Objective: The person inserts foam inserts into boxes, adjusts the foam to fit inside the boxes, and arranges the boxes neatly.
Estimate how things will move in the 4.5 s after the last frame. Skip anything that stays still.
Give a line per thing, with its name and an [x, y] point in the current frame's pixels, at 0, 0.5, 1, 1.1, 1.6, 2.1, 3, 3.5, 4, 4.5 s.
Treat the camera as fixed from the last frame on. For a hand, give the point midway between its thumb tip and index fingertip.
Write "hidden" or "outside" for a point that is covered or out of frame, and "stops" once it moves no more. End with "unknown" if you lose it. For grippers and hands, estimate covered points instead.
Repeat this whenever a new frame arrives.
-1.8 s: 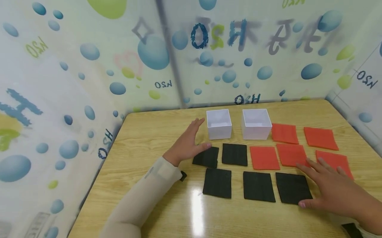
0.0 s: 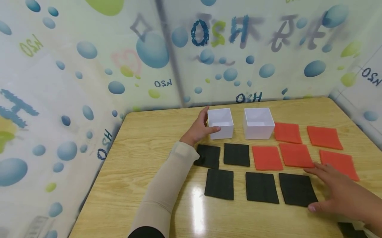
black foam square: [298, 190] [298, 190] [298, 190] [298, 190] [298, 190] [298, 190] [297, 185] [295, 176] [291, 171] [279, 154]
right hand: [303, 188] [302, 189] [303, 189] [303, 189] [301, 191] [302, 191] [300, 186] [300, 179] [297, 171] [285, 157]

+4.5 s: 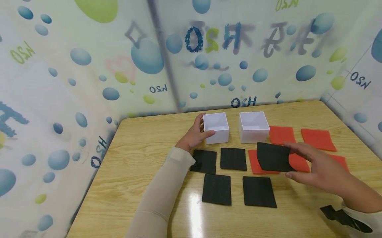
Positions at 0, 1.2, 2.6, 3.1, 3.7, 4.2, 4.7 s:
black foam square: [275, 157] [243, 130] [220, 118] [217, 119] [215, 120] stops
right hand: [281, 160] [249, 131] [225, 117] [220, 117] [218, 119] [218, 123] [214, 136]

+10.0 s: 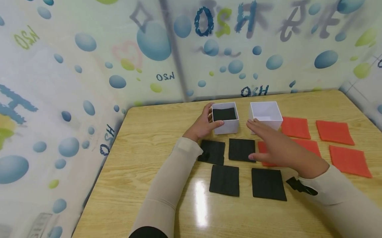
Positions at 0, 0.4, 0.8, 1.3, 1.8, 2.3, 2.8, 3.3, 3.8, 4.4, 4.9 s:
black foam square: [269, 184] [269, 184] [269, 184] [269, 184] [269, 184] [269, 184] [268, 181] [260, 164] [249, 145] [239, 129] [232, 118]
right hand: [244, 141] [258, 155] [267, 171] [271, 186] [270, 190] [270, 188] [270, 184] [265, 165] [254, 146] [244, 128] [237, 117]

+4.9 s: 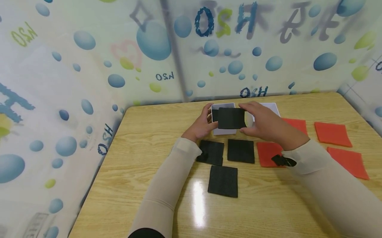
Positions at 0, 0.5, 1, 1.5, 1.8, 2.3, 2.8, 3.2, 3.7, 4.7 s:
black foam square: [232, 118] [226, 112] [224, 112] [224, 112] [224, 114] [222, 114] stops
right hand: [236, 118] [229, 111] [226, 110] [227, 110] [225, 111] [224, 125] unknown

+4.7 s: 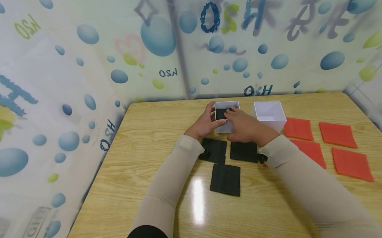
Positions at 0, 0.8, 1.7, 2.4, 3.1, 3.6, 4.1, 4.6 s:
right hand: [223, 126] [226, 132] [230, 170] [230, 182] [231, 186] [230, 186] [231, 184] [231, 181]

